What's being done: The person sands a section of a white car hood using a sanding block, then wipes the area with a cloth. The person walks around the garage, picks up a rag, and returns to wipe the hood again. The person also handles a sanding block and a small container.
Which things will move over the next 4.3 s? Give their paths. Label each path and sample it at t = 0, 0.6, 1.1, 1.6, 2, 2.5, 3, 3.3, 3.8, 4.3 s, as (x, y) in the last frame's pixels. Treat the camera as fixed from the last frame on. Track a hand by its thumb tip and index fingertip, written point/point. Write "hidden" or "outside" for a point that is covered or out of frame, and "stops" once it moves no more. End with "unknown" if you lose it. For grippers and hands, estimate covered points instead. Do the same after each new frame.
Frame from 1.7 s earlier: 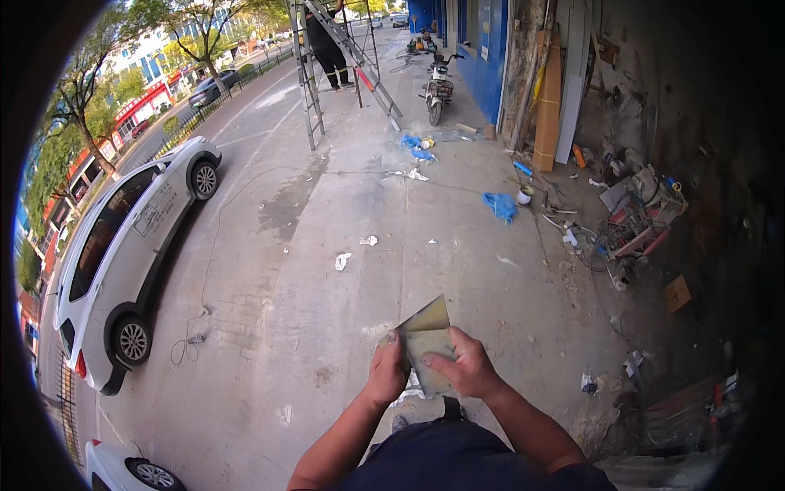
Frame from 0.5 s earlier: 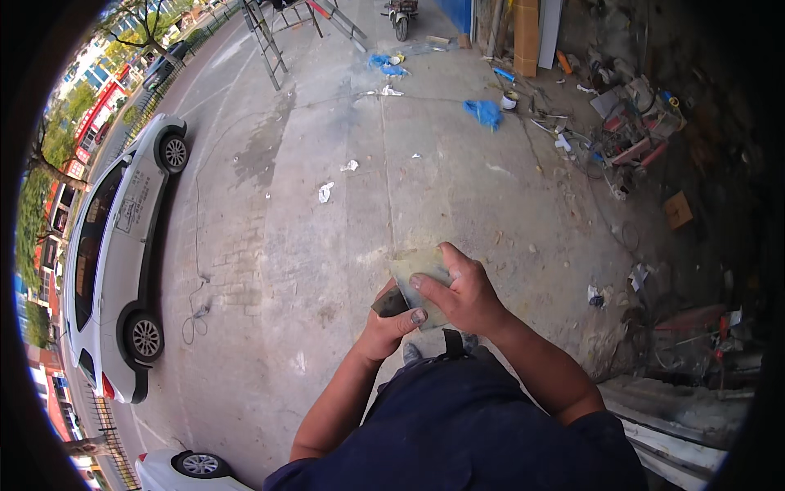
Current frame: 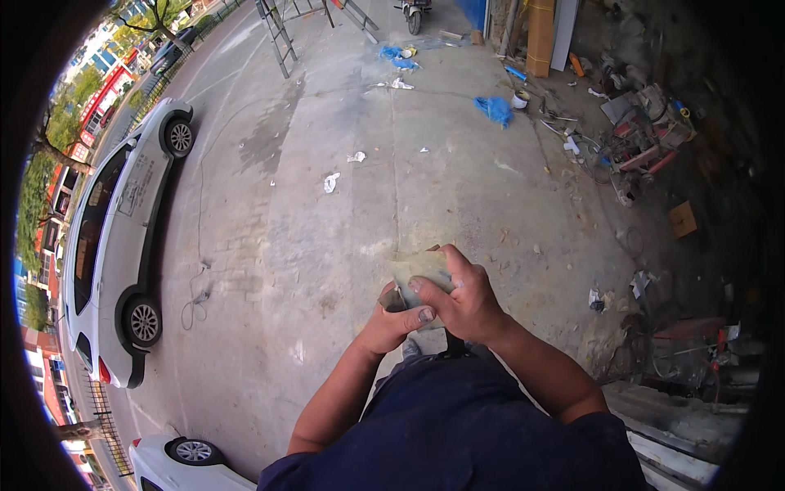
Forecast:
dark metal putty scraper: (392, 300) (387, 287) (416, 274) (415, 255) (411, 276) (410, 279) (410, 281) (410, 283) (517, 243) (601, 249)
yellowish putty scraper: (423, 280) (424, 281) (457, 249) (429, 269) (450, 243) (398, 281) (412, 284) (447, 289) (539, 269) (634, 253)
left hand: (428, 314)/(432, 262) (416, 300)/(426, 240) (399, 267)/(423, 242) (395, 263)/(417, 239) (414, 277)/(422, 239) (423, 308)/(430, 284) (439, 316)/(447, 289) (441, 284)/(450, 259) (488, 233)/(513, 245) (593, 227)/(595, 238)
right hand: (413, 291)/(425, 271) (415, 287)/(423, 265) (449, 251)/(462, 243) (437, 251)/(457, 242) (433, 249)/(447, 240) (396, 291)/(405, 269) (411, 283)/(424, 273) (444, 287)/(449, 273) (545, 266)/(553, 266) (639, 257)/(632, 260)

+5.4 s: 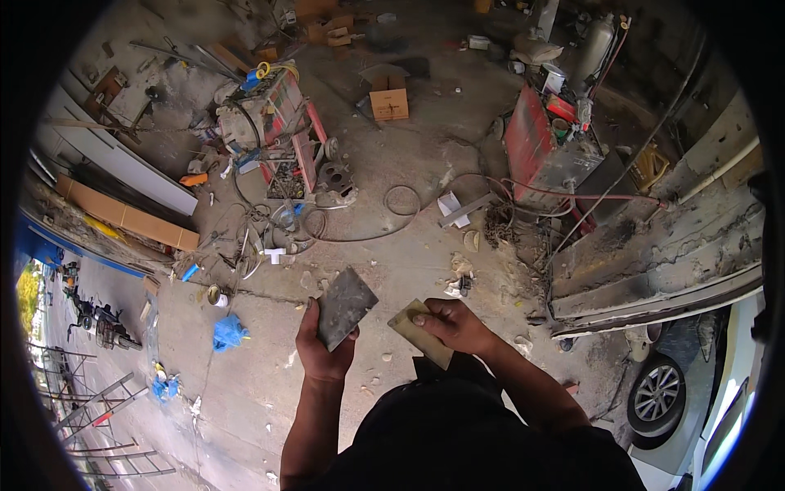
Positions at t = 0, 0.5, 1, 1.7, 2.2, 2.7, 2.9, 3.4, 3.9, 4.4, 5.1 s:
dark metal putty scraper: (343, 307) (315, 205) (350, 99) (428, 66) (458, 41) (475, 29) (486, 31) (521, 44) (558, 61) (561, 87) (557, 88)
yellowish putty scraper: (422, 333) (399, 225) (417, 137) (454, 78) (473, 51) (493, 50) (500, 50) (538, 56) (538, 88) (540, 93) (543, 86)
left hand: (310, 301)/(335, 297) (294, 202)/(313, 195) (331, 97)/(347, 95) (408, 65)/(413, 74) (446, 43)/(451, 39) (466, 28)/(472, 24) (478, 27)/(483, 27) (519, 39)/(519, 40) (550, 60)/(560, 61) (535, 83)/(563, 87) (535, 82)/(554, 86)
right hand: (417, 304)/(420, 322) (397, 209)/(398, 223) (420, 129)/(417, 135) (418, 79)/(424, 54) (469, 54)/(473, 50) (484, 39)/(489, 33) (491, 52)/(497, 49) (537, 55)/(538, 58) (540, 86)/(544, 92) (543, 91)/(544, 97) (543, 83)/(551, 91)

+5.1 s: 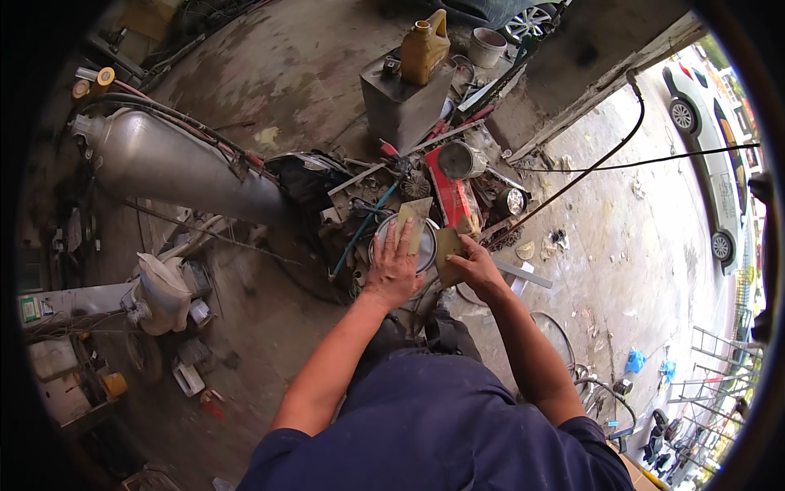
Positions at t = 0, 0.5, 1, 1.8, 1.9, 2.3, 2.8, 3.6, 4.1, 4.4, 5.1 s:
dark metal putty scraper: (408, 227) (388, 244) (369, 260) (374, 262) (374, 261) (373, 260) (372, 259) (372, 259) (373, 257) (358, 232) (392, 225)
yellowish putty scraper: (450, 255) (452, 247) hidden hidden hidden (411, 250) (407, 254) (404, 251) (405, 251) (448, 240) (484, 271)
round silver can lid: (407, 244) (406, 221) (372, 260) (376, 261) (376, 260) (374, 260) (374, 259) (375, 259) (375, 258) (369, 245) (410, 247)
left hand: (419, 276)/(415, 234) (396, 251)/(389, 214) (387, 270)/(378, 254) (395, 267)/(388, 260) (394, 267)/(387, 259) (392, 267)/(386, 256) (391, 268)/(387, 257) (384, 270)/(381, 257) (384, 270)/(379, 258) (383, 266)/(364, 236) (423, 276)/(399, 233)
right hand: (447, 258)/(443, 238) (454, 248)/(457, 224) (406, 241)/(410, 240) (418, 243)/(421, 241) (419, 245)/(422, 243) (408, 252)/(405, 247) (406, 250)/(399, 240) (405, 248)/(400, 235) (411, 253)/(401, 242) (461, 233)/(453, 219) (498, 269)/(490, 256)

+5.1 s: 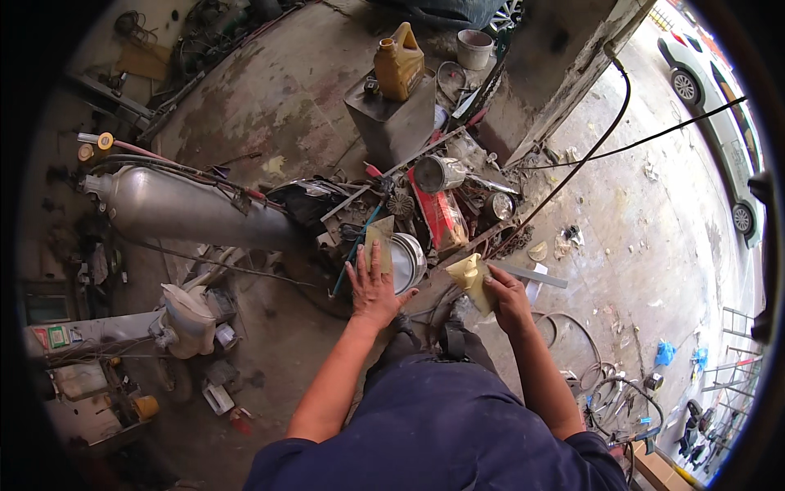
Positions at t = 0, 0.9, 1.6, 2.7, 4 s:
dark metal putty scraper: (379, 244) (368, 241) (369, 248) (440, 413) (529, 444)
yellowish putty scraper: (472, 281) (494, 288) (518, 293) (520, 381) (556, 460)
left hand: (414, 291)/(386, 252) (406, 283)/(376, 245) (368, 269)/(358, 242) (441, 423)/(459, 390) (526, 437)/(534, 430)
right hand: (486, 278)/(479, 265) (506, 282)/(498, 272) (529, 298)/(528, 280) (530, 393)/(540, 368) (549, 462)/(565, 459)

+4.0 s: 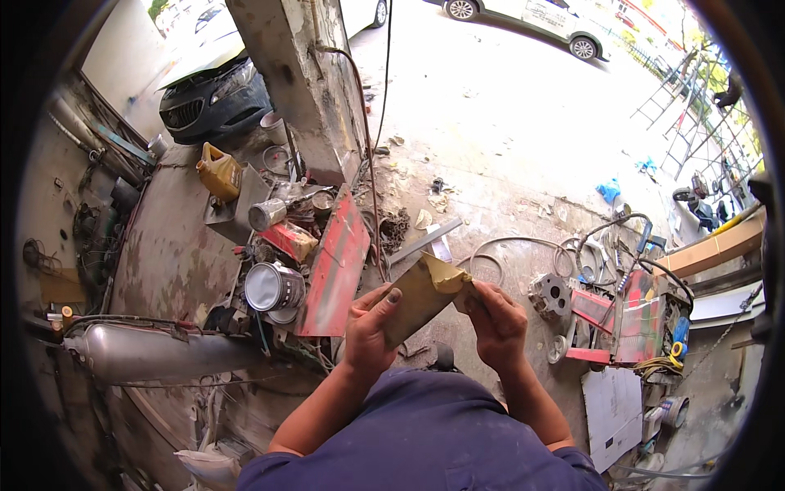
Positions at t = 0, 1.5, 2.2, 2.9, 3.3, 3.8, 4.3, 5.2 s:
dark metal putty scraper: (415, 301) (402, 309) (427, 319) (480, 307) (497, 314) (491, 341) (513, 309) (614, 290)
yellowish putty scraper: (464, 292) (442, 298) (460, 298) (531, 324) (534, 333) (505, 373) (557, 324) (629, 290)
left hand: (394, 293)/(405, 286) (387, 302)/(401, 290) (407, 308)/(418, 300) (469, 294)/(476, 288) (486, 296)/(494, 295) (483, 319)/(496, 320) (501, 303)/(511, 298) (615, 268)/(617, 286)
right hand: (466, 303)/(464, 281) (450, 316)/(447, 292) (477, 325)/(469, 306) (537, 340)/(540, 320) (533, 354)/(539, 338) (517, 365)/(508, 355) (558, 340)/(560, 322) (618, 304)/(613, 295)

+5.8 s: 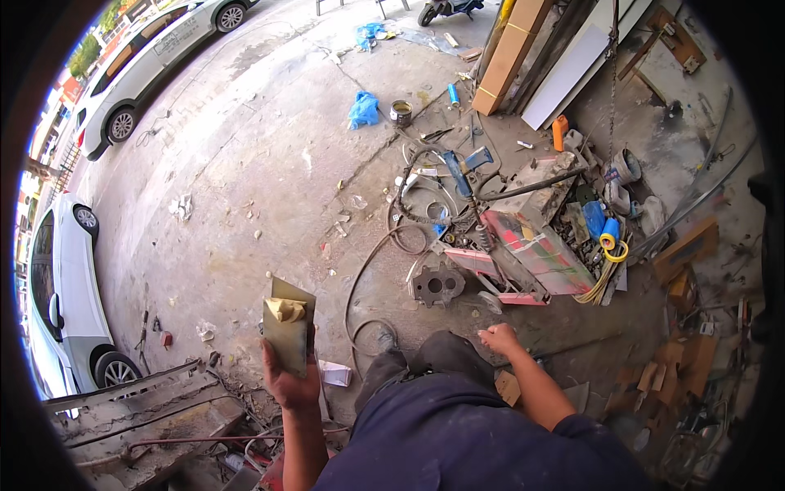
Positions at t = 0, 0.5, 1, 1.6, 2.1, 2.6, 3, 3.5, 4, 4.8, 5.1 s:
dark metal putty scraper: (286, 336) (247, 256) (262, 123) (304, 79) (308, 121) (326, 108) (358, 78) (368, 34) (348, 36) (347, 21) (347, 21)
yellowish putty scraper: (298, 296) (259, 225) (277, 124) (317, 79) (324, 97) (330, 114) (366, 82) (386, 29) (377, 22) (362, 12) (363, 12)
white hardener tube with orange tip: hidden (423, 178) (423, 178) (423, 178) (429, 179) (416, 159) (405, 83) (385, 36) (382, 37) (374, 16) (373, 12)
left hand: (258, 345)/(275, 318) (223, 257)/(237, 240) (244, 118)/(261, 113) (294, 69)/(305, 74) (303, 112)/(310, 119) (322, 99)/(327, 107) (349, 68)/(359, 76) (356, 30)/(366, 36) (336, 31)/(347, 38) (335, 19)/(347, 24) (336, 18)/(347, 24)
right hand: (478, 334)/(483, 341) (456, 310)/(456, 310) (396, 185)/(397, 188) (412, 171)/(413, 174) (425, 185)/(425, 185) (411, 163)/(417, 163) (408, 82)/(404, 86) (384, 32)/(381, 39) (371, 35)/(381, 41) (370, 15)/(374, 21) (369, 10)/(373, 15)

